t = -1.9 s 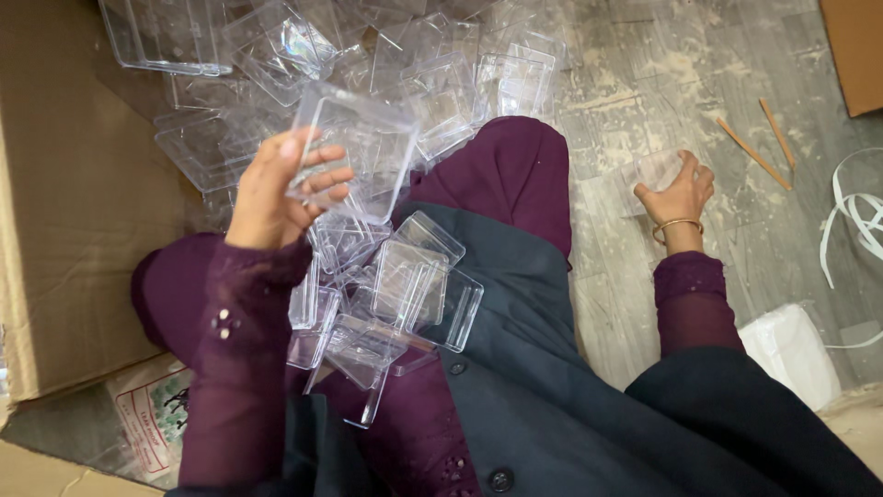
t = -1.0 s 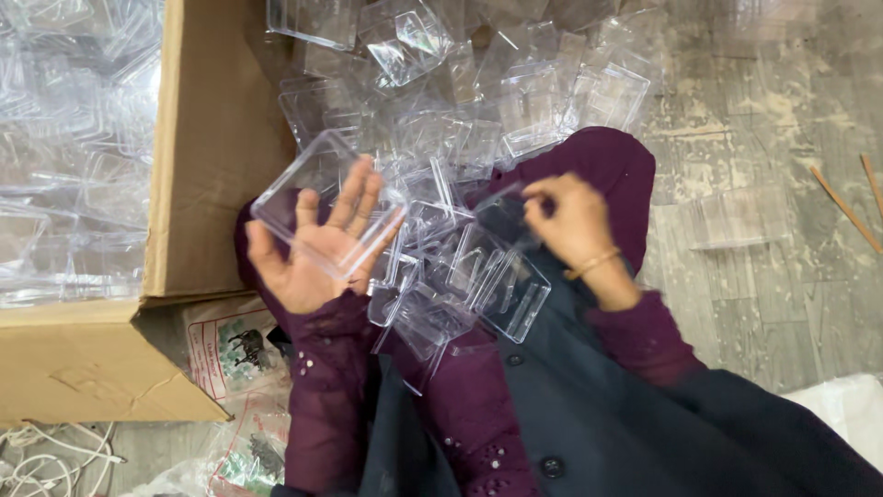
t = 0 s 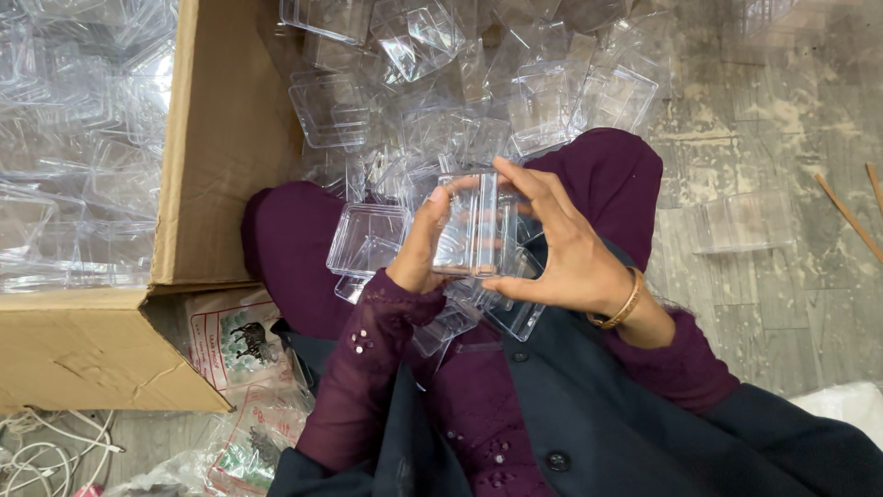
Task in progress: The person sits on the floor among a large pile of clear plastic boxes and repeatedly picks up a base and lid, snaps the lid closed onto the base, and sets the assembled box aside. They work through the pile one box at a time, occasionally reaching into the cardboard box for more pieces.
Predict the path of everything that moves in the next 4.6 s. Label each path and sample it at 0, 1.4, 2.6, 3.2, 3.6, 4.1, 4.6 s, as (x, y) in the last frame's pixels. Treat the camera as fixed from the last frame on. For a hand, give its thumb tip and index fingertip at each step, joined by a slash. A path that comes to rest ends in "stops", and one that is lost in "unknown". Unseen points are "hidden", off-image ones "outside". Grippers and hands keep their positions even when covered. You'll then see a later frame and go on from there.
clear plastic box base: (459, 225) (796, 217) stops
clear plastic lid: (488, 224) (819, 214) stops
clear plastic box base: (331, 110) (341, 111) (331, 127) (444, 186) (460, 208) (478, 203) (483, 204)
clear plastic lid: hidden (503, 216) (509, 212) (553, 191) (500, 216) (510, 204) (506, 207)
left hand: (434, 189)/(478, 182) (319, 116)/(307, 100) (296, 143)/(316, 115) (400, 182)/(432, 159) (433, 184)/(459, 166) (462, 182)/(483, 168) (469, 185)/(492, 173)
right hand: (492, 288)/(501, 161) (765, 228)/(835, 200) (535, 207)/(540, 186) (588, 152)/(587, 153) (498, 258)/(516, 186) (510, 269)/(522, 141) (510, 275)/(512, 148)

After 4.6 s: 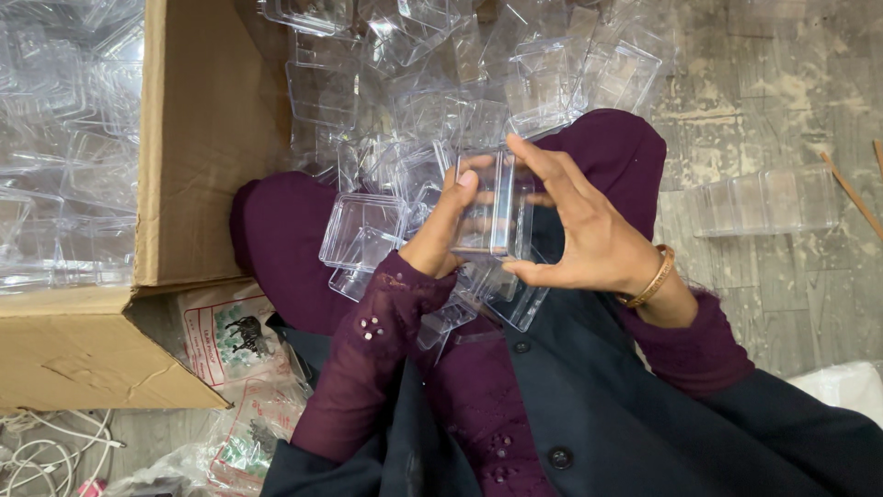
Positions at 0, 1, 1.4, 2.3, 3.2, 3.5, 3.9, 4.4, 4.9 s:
clear plastic box base: (481, 204) (855, 191) (847, 187) (840, 191) stops
clear plastic lid: (506, 204) (879, 188) (871, 183) (859, 194) stops
clear plastic box base: hidden outside (304, 11) (367, 175) (471, 208) (480, 208) (489, 210) (854, 152) outside
clear plastic lid: hidden hidden hidden (450, 210) (517, 203) (520, 208) (520, 209) (857, 145) outside
left hand: (466, 174)/(490, 160) (354, 84)/(347, 72) (311, 75)/(292, 64) (295, 154)/(361, 127) (442, 161)/(489, 162) (453, 160)/(499, 164) (467, 159)/(507, 165) (353, 105)/(343, 95) (375, 100)/(359, 72)
right hand: (510, 269)/(511, 137) (790, 213)/(865, 182) (788, 206)/(853, 177) (482, 212)/(475, 186) (510, 273)/(531, 130) (506, 276)/(513, 139) (505, 284)/(518, 142) (759, 188)/(871, 119) (824, 196)/outside

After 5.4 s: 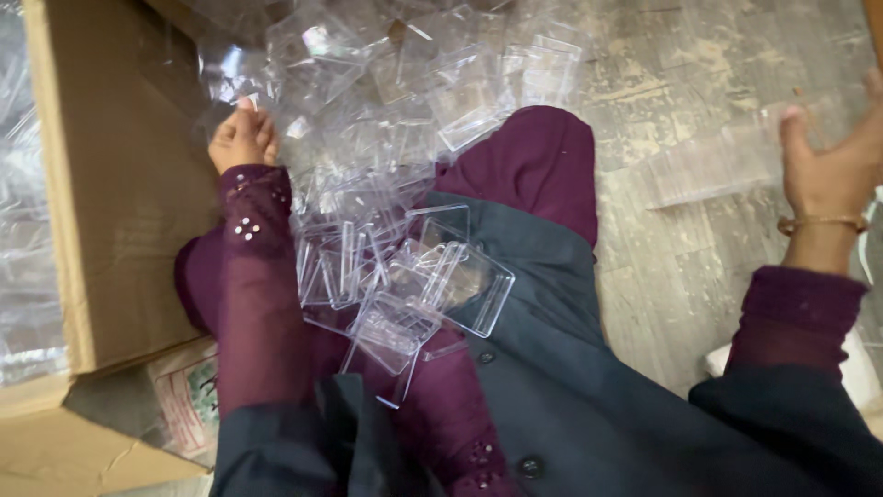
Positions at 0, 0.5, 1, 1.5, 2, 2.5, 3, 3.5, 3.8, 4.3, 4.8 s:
clear plastic box base: (237, 80) (310, 188) (365, 198) (383, 209) (412, 208) (420, 213) (858, 99) (868, 105) (863, 104) hidden hidden
clear plastic lid: hidden (420, 231) (406, 207) (431, 201) (430, 210) (440, 214) outside outside outside hidden hidden
clear plastic box base: hidden hidden hidden hidden hidden hidden (270, 143) (261, 155) (257, 146) (286, 202) (397, 226)
clear plastic lid: hidden hidden hidden hidden hidden hidden hidden hidden hidden (387, 206) (441, 224)
left hand: (247, 91)/(250, 97) (270, 207)/(253, 154) (345, 193)/(339, 148) (344, 184)/(395, 169) (366, 185)/(411, 168) (384, 184)/(432, 171) (273, 133)/(239, 90) (289, 175)/(251, 166) (258, 148)/(213, 121) (201, 190)/(256, 168) (328, 192)/(389, 180)
right hand: (786, 131)/(859, 85) (436, 208)/(425, 193) (435, 244)/(450, 220) (436, 269)/(435, 140) (434, 282)/(418, 145) (434, 284)/(422, 149) (810, 138)/outside (809, 146)/(870, 102) (811, 127)/(874, 85) (409, 195)/(406, 182) (458, 252)/(460, 220)

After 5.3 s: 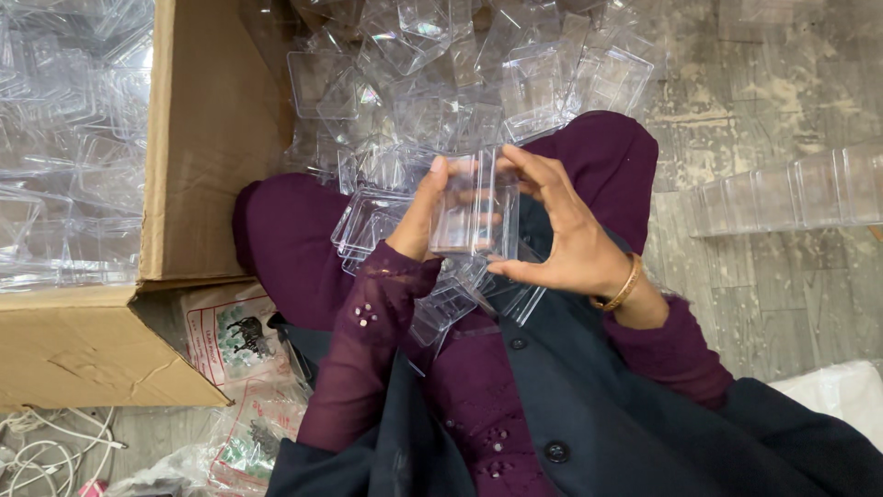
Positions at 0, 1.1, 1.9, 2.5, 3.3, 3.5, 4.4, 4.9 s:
clear plastic box with lid: (712, 208) (712, 208) (712, 208) (712, 208) (730, 170) (732, 121) (765, 26) hidden
clear plastic box with lid: (748, 202) (748, 202) (748, 202) (748, 202) (772, 166) (769, 114) (771, 7) hidden
clear plastic box base: (781, 196) (781, 196) (781, 196) (781, 196) (832, 151) (817, 96) hidden hidden
clear plastic lid: (796, 193) (796, 193) (796, 193) (796, 193) (874, 130) (847, 75) hidden hidden
clear plastic box base: (817, 189) (817, 189) (817, 189) (817, 189) outside (874, 72) hidden hidden
clear plastic lid: (836, 186) (836, 186) (836, 186) (836, 186) outside outside hidden hidden
clear plastic box base: (858, 184) (858, 184) (858, 184) (858, 184) outside outside hidden hidden
clear plastic box base: (466, 204) (477, 203) outside hidden hidden hidden hidden hidden
clear plastic lid: (502, 207) (505, 213) outside hidden hidden hidden hidden hidden
left hand: (433, 162)/(479, 168) (432, 182)/(488, 163) (377, 140)/(412, 131) (315, 116)/(344, 106) (318, 134)/(322, 128) (317, 141)/(322, 136) (329, 153)/(331, 147) (394, 134)/(419, 100)
right hand: (495, 271)/(511, 148) (513, 273)/(498, 179) outside outside (695, 194)/(757, 188) (704, 143)/(770, 133) (745, 25)/(768, 27) (730, 48)/(766, 37)

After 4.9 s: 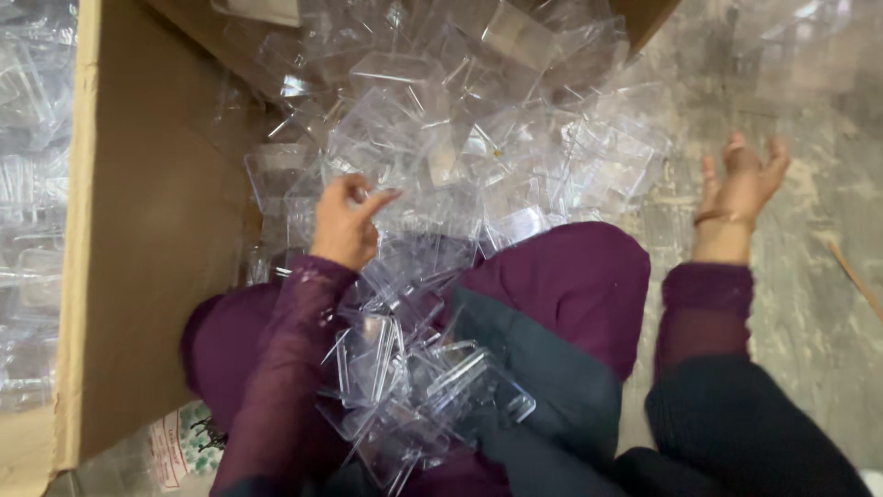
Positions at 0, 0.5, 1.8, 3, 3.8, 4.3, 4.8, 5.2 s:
clear plastic box base: (379, 145) (366, 201) (400, 230) (417, 327) (497, 326) (711, 259) (698, 354) (698, 354)
clear plastic lid: hidden (409, 291) (439, 313) (467, 341) (527, 321) (730, 257) (718, 363) (718, 363)
clear plastic box base: hidden hidden hidden (422, 185) (422, 185) (403, 167) (351, 347) (406, 394)
clear plastic lid: hidden hidden hidden hidden hidden (460, 292) (489, 294) (459, 384)
left hand: (367, 229)/(393, 194) (320, 203)/(304, 156) (389, 238)/(385, 206) (395, 304)/(433, 263) (479, 292)/(471, 243) (438, 217)/(395, 179) (370, 385)/(324, 272) (426, 451)/(394, 305)
right hand: (738, 138)/(778, 125) (435, 298)/(434, 273) (446, 325)/(448, 253) (459, 410)/(477, 297) (527, 378)/(571, 276) (677, 267)/(736, 237) (517, 305)/(519, 273) (473, 440)/(480, 354)

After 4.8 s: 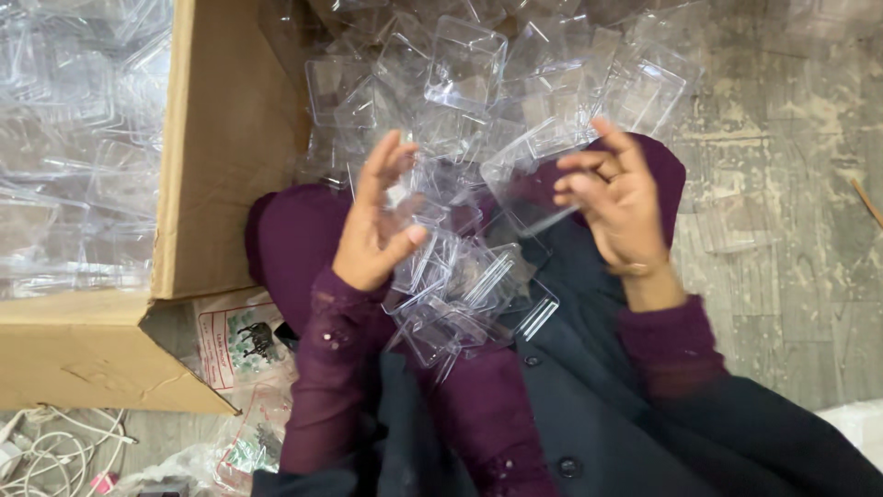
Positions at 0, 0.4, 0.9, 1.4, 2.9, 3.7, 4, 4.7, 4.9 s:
clear plastic box base: (421, 193) (470, 234) (487, 234) (500, 240) (786, 225) stops
clear plastic lid: (535, 179) (512, 244) (533, 231) (534, 238) (810, 224) stops
clear plastic box base: hidden hidden hidden hidden (370, 174) (479, 243) (493, 240) (513, 246) (517, 249)
clear plastic lid: hidden hidden hidden hidden (513, 241) (523, 242) (542, 232) (548, 246) (552, 251)
left hand: (435, 232)/(396, 130) (485, 288)/(462, 151) (511, 300)/(496, 151) (524, 303)/(518, 169) (355, 222)/(324, 127) (499, 293)/(488, 165) (515, 302)/(502, 167) (535, 313)/(559, 225) (542, 314)/(562, 254)
right hand: (562, 189)/(565, 159) (521, 302)/(531, 217) (531, 298)/(544, 164) (533, 307)/(542, 173) (562, 237)/(564, 220) (532, 293)/(544, 250) (542, 305)/(566, 194) (549, 324)/(563, 195) (551, 329)/(563, 199)

